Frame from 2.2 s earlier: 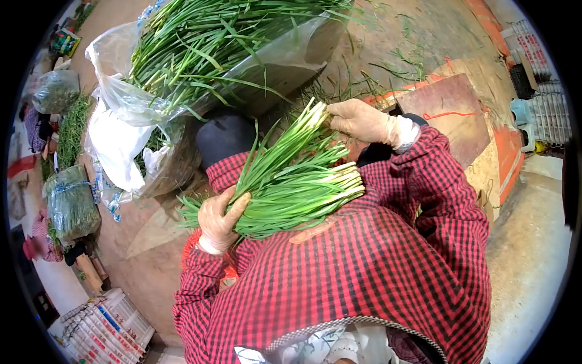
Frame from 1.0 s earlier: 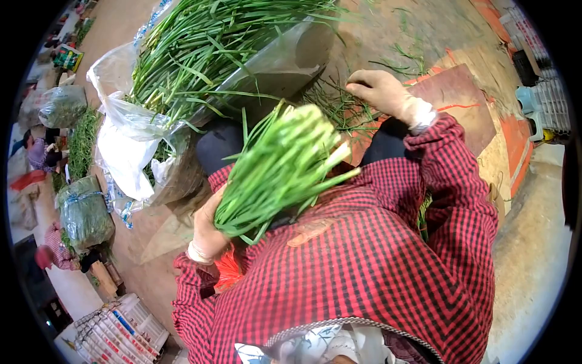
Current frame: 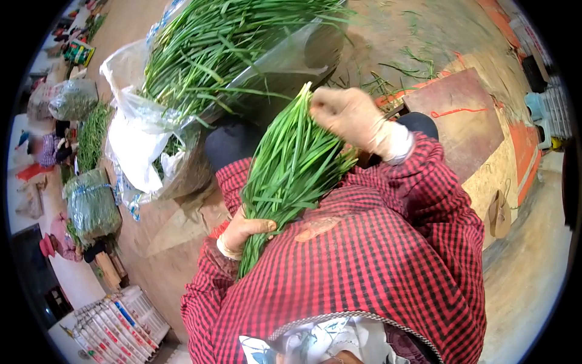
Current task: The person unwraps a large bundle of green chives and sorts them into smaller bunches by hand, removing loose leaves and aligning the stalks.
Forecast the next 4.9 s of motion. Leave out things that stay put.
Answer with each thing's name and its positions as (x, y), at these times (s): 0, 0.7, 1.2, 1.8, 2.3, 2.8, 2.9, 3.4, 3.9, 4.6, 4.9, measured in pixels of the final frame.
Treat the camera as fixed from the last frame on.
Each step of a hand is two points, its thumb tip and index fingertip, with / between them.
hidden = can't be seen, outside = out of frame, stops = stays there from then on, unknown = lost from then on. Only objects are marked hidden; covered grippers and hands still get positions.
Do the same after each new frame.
bunch of green chives: (291, 168) (294, 188) (277, 159) (273, 151) (274, 150) (276, 158) (278, 155) (287, 160) (296, 166) (304, 168) (270, 155)
left hand: (272, 226)/(276, 198) (277, 220)/(290, 203) (244, 222)/(266, 208) (237, 218)/(271, 205) (236, 223)/(271, 210) (238, 225)/(264, 216) (242, 225)/(261, 224) (266, 226)/(269, 203) (274, 234)/(281, 202) (270, 238)/(278, 204) (236, 225)/(255, 207)
right hand: (313, 112)/(316, 105) (279, 159)/(276, 152) (381, 75)/(382, 63) (341, 95)/(333, 79) (346, 110)/(336, 88) (383, 58)/(390, 49) (347, 85)/(349, 59) (330, 103)/(328, 98) (310, 125)/(301, 102) (358, 48)/(344, 60) (388, 87)/(394, 75)

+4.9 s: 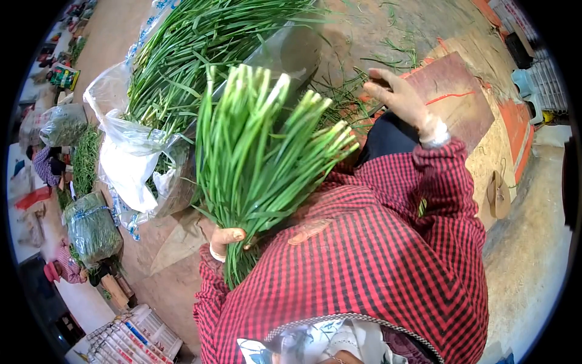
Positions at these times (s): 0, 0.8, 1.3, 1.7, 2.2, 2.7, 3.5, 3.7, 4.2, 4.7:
bunch of green chives: (257, 164) (346, 82) (415, 90) (360, 109) (350, 120) (360, 115) (408, 105) (389, 105) (320, 135) (302, 140)
left hand: (231, 236)/(249, 217) (339, 165)/(313, 102) (262, 109)/(272, 104) (279, 80)/(269, 84) (221, 68)/(223, 70) (213, 108)/(204, 97) (205, 131)/(201, 127) (283, 143)/(290, 117) (243, 112)/(279, 76) (231, 126)/(279, 75)
right hand: (368, 82)/(373, 69) (336, 122)/(326, 107) (427, 117)/(409, 96) (381, 161)/(359, 123) (380, 173)/(357, 136) (383, 159)/(364, 124) (426, 138)/(397, 125) (411, 141)/(389, 132) (353, 192)/(328, 163) (310, 156)/(308, 79)

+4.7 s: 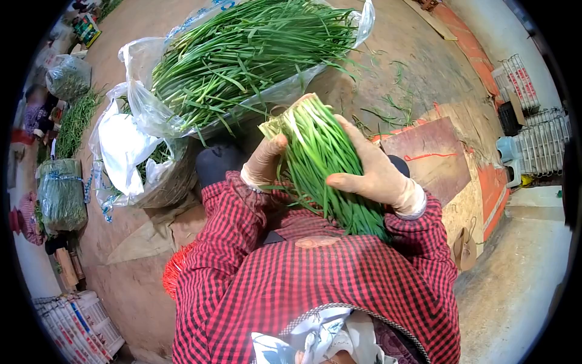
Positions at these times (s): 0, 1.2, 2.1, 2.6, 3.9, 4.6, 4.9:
bunch of green chives: (326, 164) (223, 125) (251, 130) (250, 130) (236, 126) (252, 123) (260, 114)
left hand: (281, 133)/(316, 106) (126, 88)/(127, 79) (164, 88)/(171, 86) (189, 73)/(183, 65) (159, 75)/(167, 74) (195, 61)/(193, 60) (217, 51)/(217, 50)
right hand: (331, 178)/(339, 117) (369, 118)/(365, 113) (317, 157)/(320, 145) (297, 147)/(299, 145) (279, 161)/(284, 152) (297, 187)/(304, 167) (271, 163)/(275, 143)

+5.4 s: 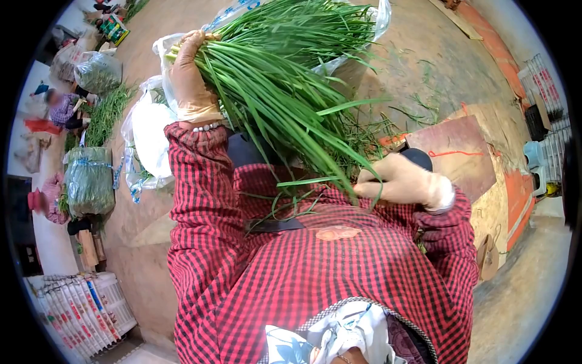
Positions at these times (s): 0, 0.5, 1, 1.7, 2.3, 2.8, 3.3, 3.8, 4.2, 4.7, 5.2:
bunch of green chives: (268, 98) (289, 111) (292, 111) (296, 122) (286, 113) (287, 118) (313, 103) (310, 100) (406, 118) (414, 145) (396, 149)
left hand: (198, 36)/(204, 34) (226, 41)/(224, 34) (254, 49)/(251, 39) (272, 54)/(268, 48) (241, 48)/(239, 41) (259, 54)/(253, 37) (301, 32)/(294, 14) (318, 34)/(310, 8) (422, 41)/(418, 25) (444, 129)/(428, 75) (419, 111)/(422, 91)
right hand: (359, 193)/(363, 189) (463, 61)/(428, 55) (321, 117)/(327, 112) (369, 111)/(369, 131) (314, 140)/(329, 128) (350, 138)/(348, 98) (341, 133)/(345, 111) (396, 118)/(397, 82) (393, 113)/(399, 73) (437, 120)/(419, 103) (426, 125)/(380, 113)

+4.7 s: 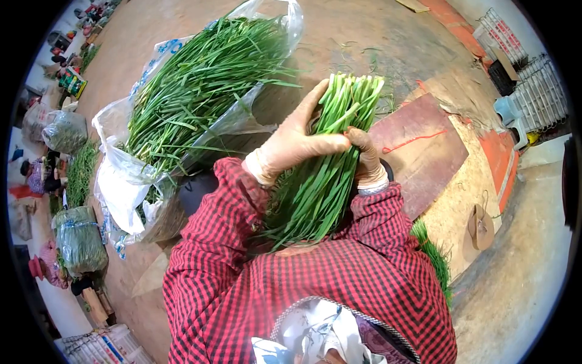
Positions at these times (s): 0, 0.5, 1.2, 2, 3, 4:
bunch of green chives: (327, 164) (309, 174) (252, 141) (253, 170) (276, 175) (265, 178)
left hand: (348, 144)/(333, 84) (313, 136)/(329, 104) (227, 84)/(227, 60) (251, 166)/(268, 151) (273, 185)/(293, 163) (265, 180)/(286, 161)
right hand: (349, 130)/(330, 116) (334, 141)/(293, 138) (251, 185)/(272, 91) (252, 133)/(256, 100) (301, 55)/(303, 63) (304, 88)/(300, 71)

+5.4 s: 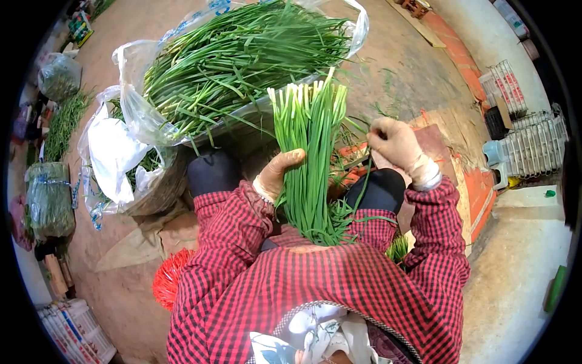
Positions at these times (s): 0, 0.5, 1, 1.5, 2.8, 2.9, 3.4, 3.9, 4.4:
bunch of green chives: (309, 164) (317, 160) (351, 142) (414, 157) (457, 176) (424, 166) (415, 173) hidden hidden
left hand: (297, 152)/(323, 152) (309, 155)/(334, 147) (359, 147)/(338, 108) (363, 200)/(362, 159) (400, 169)/(405, 160) (403, 178)/(404, 172) (315, 114)/(321, 102) (154, 111)/(141, 100) (166, 130)/(148, 111)
right hand: (368, 136)/(371, 134) (314, 111)/(312, 78) (331, 136)/(348, 103) (447, 132)/(435, 119) (456, 162)/(466, 145) (421, 152)/(437, 139) (417, 139)/(436, 127) (215, 63)/(214, 26) (185, 123)/(162, 78)

